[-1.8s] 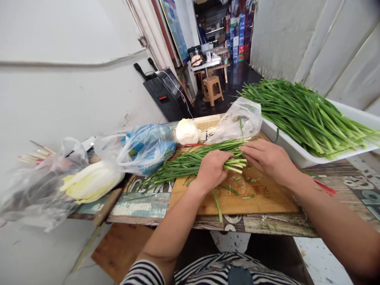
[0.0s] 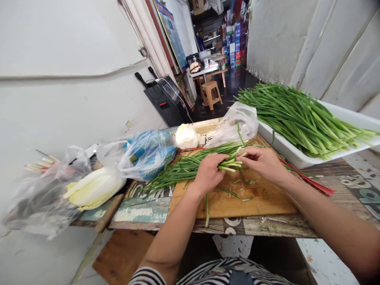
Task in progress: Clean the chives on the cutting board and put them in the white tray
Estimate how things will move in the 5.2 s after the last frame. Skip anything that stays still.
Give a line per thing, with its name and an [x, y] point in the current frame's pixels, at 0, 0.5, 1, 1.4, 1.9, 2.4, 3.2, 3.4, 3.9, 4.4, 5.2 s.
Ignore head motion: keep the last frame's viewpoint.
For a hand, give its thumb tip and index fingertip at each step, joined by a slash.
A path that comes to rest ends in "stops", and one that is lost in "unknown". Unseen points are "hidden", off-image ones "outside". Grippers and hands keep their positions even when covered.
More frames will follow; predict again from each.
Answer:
left hand: [223, 165]/[231, 160] [223, 157]/[225, 151] [223, 164]/[230, 156] [223, 163]/[228, 161] [224, 166]/[228, 164] [227, 167]/[231, 165] [221, 159]/[225, 156] [216, 152]/[217, 147] [219, 158]/[224, 152] [221, 163]/[228, 161] [218, 158]/[223, 149]
right hand: [235, 159]/[235, 161] [247, 152]/[244, 154] [241, 155]/[240, 153] [237, 161]/[240, 163] [238, 162]/[240, 166] [245, 157]/[236, 154] [249, 146]/[243, 146] [246, 149]/[241, 148] [244, 151]/[240, 152] [243, 147]/[245, 151] [244, 152]/[244, 155]

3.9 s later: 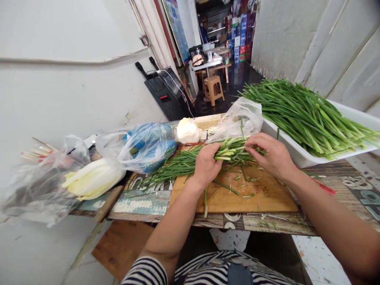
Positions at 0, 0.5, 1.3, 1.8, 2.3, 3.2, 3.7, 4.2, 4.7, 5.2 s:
left hand: [221, 154]/[226, 148] [223, 159]/[230, 157] [220, 153]/[225, 145] [220, 157]/[226, 152] [226, 160]/[228, 160] [224, 161]/[227, 163] [228, 159]/[230, 158] stops
right hand: [248, 148]/[243, 149] [247, 144]/[249, 147] [246, 149]/[246, 152] [246, 151]/[241, 149] [250, 143]/[254, 148] [243, 156]/[243, 158] [238, 153]/[243, 161] [240, 153]/[241, 161] [241, 160]/[243, 162] [241, 146]/[240, 148]

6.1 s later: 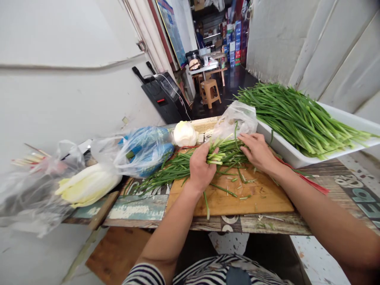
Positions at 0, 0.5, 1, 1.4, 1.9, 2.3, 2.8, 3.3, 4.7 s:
left hand: [217, 151]/[217, 144] [224, 157]/[227, 149] [217, 151]/[217, 147] [217, 151]/[216, 147] [224, 159]/[228, 151] [222, 159]/[225, 157] [218, 151]/[218, 151] [216, 151]/[216, 148] [222, 155]/[221, 154]
right hand: [241, 147]/[235, 139] [238, 153]/[237, 152] [240, 147]/[239, 148] [243, 142]/[240, 141] [238, 151]/[237, 149] [242, 146]/[242, 149] [238, 146]/[236, 143] [238, 147]/[236, 146] [247, 143]/[241, 145]

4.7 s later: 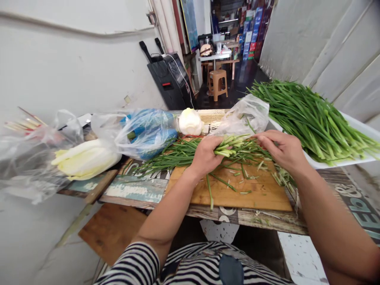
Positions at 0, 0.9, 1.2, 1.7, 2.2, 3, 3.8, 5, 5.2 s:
bunch of green chives: [191, 153] [193, 153] [192, 153] [194, 153] [192, 152] [196, 153] [185, 141] [181, 146] [184, 146]
left hand: [230, 147]/[229, 148] [233, 154]/[236, 152] [233, 153]/[236, 153] [231, 155]/[232, 156] [233, 153]/[229, 155] [235, 155]/[231, 156] [200, 118]/[200, 122] [207, 136]/[210, 133] [210, 141]/[214, 139]
right hand: [258, 139]/[250, 140] [246, 148]/[246, 145] [242, 149]/[239, 150] [240, 153]/[241, 158] [247, 149]/[253, 154] [242, 148]/[246, 150] [222, 185]/[213, 172] [242, 137]/[241, 136] [241, 146]/[241, 146]

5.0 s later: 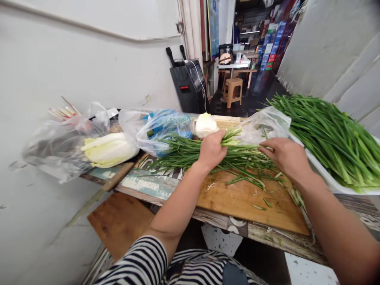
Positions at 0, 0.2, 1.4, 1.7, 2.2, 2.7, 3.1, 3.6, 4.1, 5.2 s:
bunch of green chives: [197, 149] [200, 149] [212, 154] [209, 154] [211, 153] [209, 154] [209, 154] [209, 154] [209, 154] [207, 153]
left hand: [224, 142]/[228, 140] [226, 148]/[230, 146] [244, 158]/[253, 157] [242, 153]/[245, 155] [245, 154]/[250, 154] [245, 155]/[245, 159] [245, 155]/[241, 159] [245, 155]/[242, 159] [243, 155]/[239, 161] [243, 149]/[241, 151]
right hand: [259, 148]/[257, 147] [259, 158]/[257, 157] [269, 146]/[266, 149] [276, 155]/[271, 152] [266, 150]/[262, 157] [266, 152]/[261, 153] [263, 151]/[261, 154] [268, 154]/[263, 141] [280, 143]/[279, 155] [270, 152]/[268, 150]

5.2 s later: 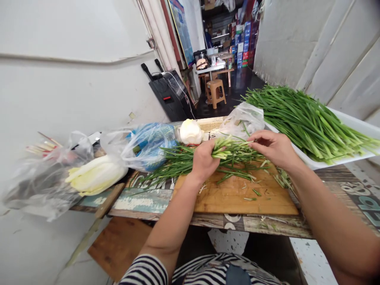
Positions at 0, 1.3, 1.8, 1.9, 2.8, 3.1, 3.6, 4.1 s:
left hand: [223, 147]/[222, 149] [228, 151]/[222, 155] [228, 153]/[221, 156] [228, 153]/[223, 156] [227, 159]/[229, 160] [227, 157]/[226, 159] [228, 156]/[225, 159] [227, 154]/[223, 157]
right hand: [248, 144]/[247, 143] [242, 150]/[243, 142] [248, 138]/[245, 137] [253, 138]/[248, 129] [240, 146]/[238, 149] [259, 137]/[256, 138] [246, 146]/[244, 146] [248, 145]/[250, 150]

